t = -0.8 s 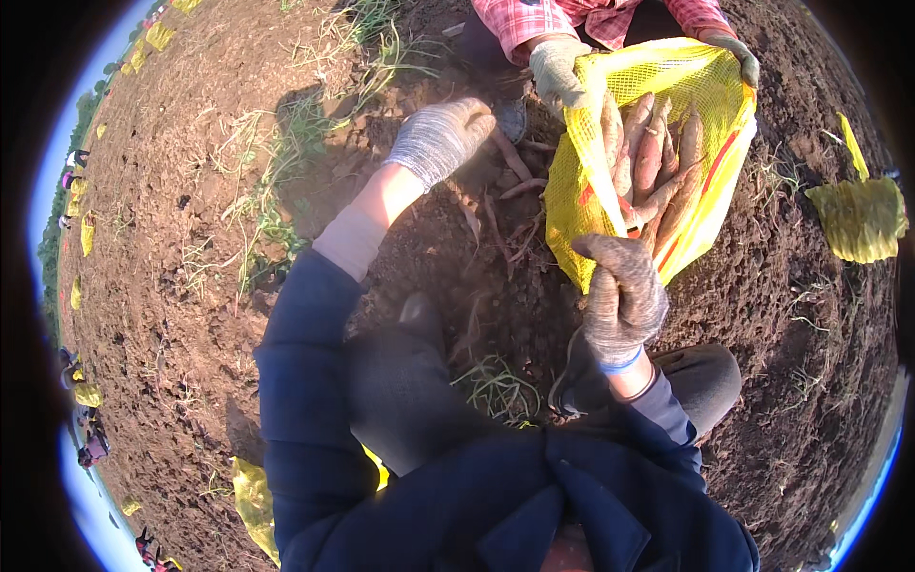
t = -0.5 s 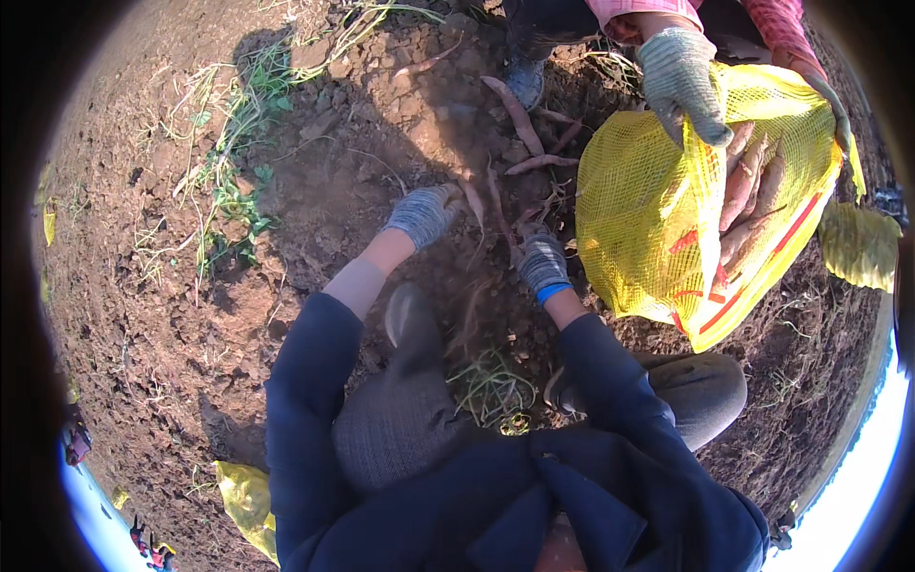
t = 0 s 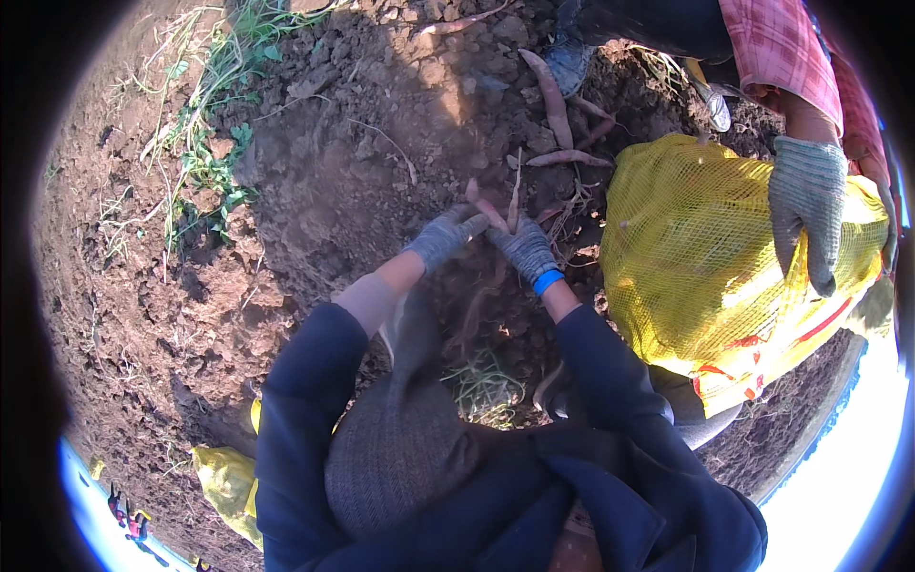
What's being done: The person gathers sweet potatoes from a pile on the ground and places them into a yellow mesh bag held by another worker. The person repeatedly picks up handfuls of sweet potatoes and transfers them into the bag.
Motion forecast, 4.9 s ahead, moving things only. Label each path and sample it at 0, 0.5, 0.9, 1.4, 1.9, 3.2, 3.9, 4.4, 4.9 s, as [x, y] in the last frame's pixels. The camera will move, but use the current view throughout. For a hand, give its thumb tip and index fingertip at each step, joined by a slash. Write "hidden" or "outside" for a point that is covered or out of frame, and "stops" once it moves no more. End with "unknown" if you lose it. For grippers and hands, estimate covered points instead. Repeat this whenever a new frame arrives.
bunch of slender sweet potatoes: [489, 212] [478, 243] [482, 266] [484, 275] [461, 279] [437, 264] [417, 257] [388, 254] [366, 263]
long curved sweet potato: [552, 100] [552, 100] [552, 100] [552, 100] [552, 100] [552, 100] [544, 82] [377, 224] [361, 235]
slender bent sweet potato: [568, 157] [568, 157] [568, 157] [568, 157] [568, 157] [566, 158] [571, 100] [372, 240] [358, 261]
small reddish sweet potato: [549, 213] [549, 213] [549, 213] [549, 213] hidden [452, 258] [423, 255] hidden hidden
left hand: [483, 221]/[480, 212] [470, 216]/[462, 216] [447, 218]/[457, 211] [482, 247]/[476, 223] [462, 253]/[464, 234] [432, 231]/[437, 214] [389, 218]/[413, 204] [353, 215]/[381, 186] [337, 233]/[370, 214]
right hand: [488, 235]/[506, 219] [466, 268]/[487, 255] [479, 270]/[471, 271] [477, 262]/[469, 269] [519, 206]/[521, 186] [569, 147]/[572, 148] [537, 109]/[571, 91] [395, 204]/[397, 170] [609, 96]/[602, 114]

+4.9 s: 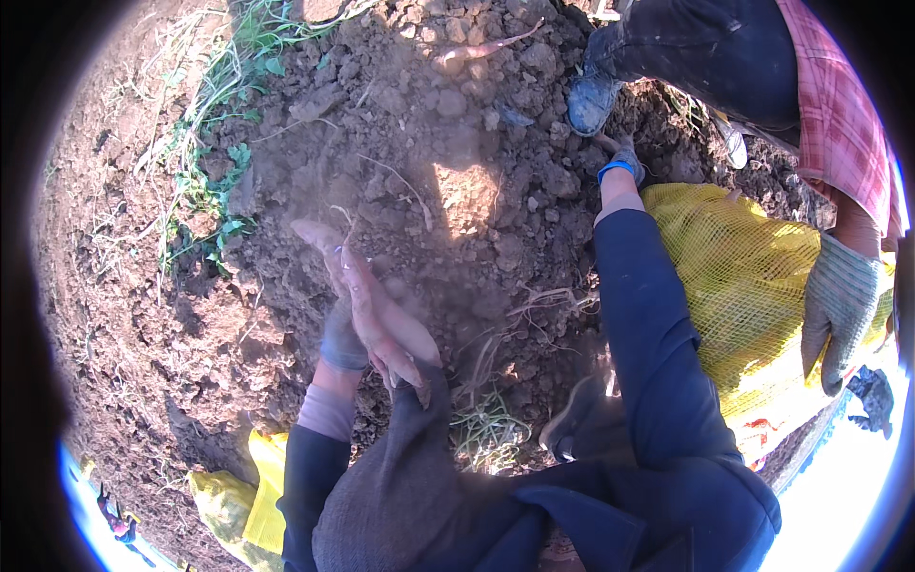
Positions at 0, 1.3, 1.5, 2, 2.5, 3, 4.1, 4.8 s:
bunch of slender sweet potatoes: [375, 315] [432, 313] [428, 312] [428, 319] [421, 306] [388, 301] [800, 333] [789, 354]
long curved sweet potato: [372, 290] [422, 270] [411, 266] [412, 274] [399, 260] [359, 251] hidden hidden
slender bent sweet potato: [367, 315] [459, 315] [451, 313] [471, 310] [456, 294] [414, 290] hidden hidden
pair of small rooted sweet potatoes: [612, 147] [534, 253] [548, 238] [522, 210] [509, 185] [454, 64] hidden hidden
left hand: [345, 286]/[380, 263] [441, 300]/[474, 249] [431, 300]/[474, 245] [424, 302]/[470, 239] [394, 264]/[441, 233] [351, 262]/[403, 222] [862, 335]/[834, 324] [706, 430]/[732, 417]
right hand: [627, 129]/[617, 147] [531, 221]/[533, 220] [552, 197]/[536, 212] [526, 175]/[509, 193] [500, 152]/[504, 163] [458, 68]/[470, 49] [858, 329]/[845, 299] [845, 360]/[850, 337]

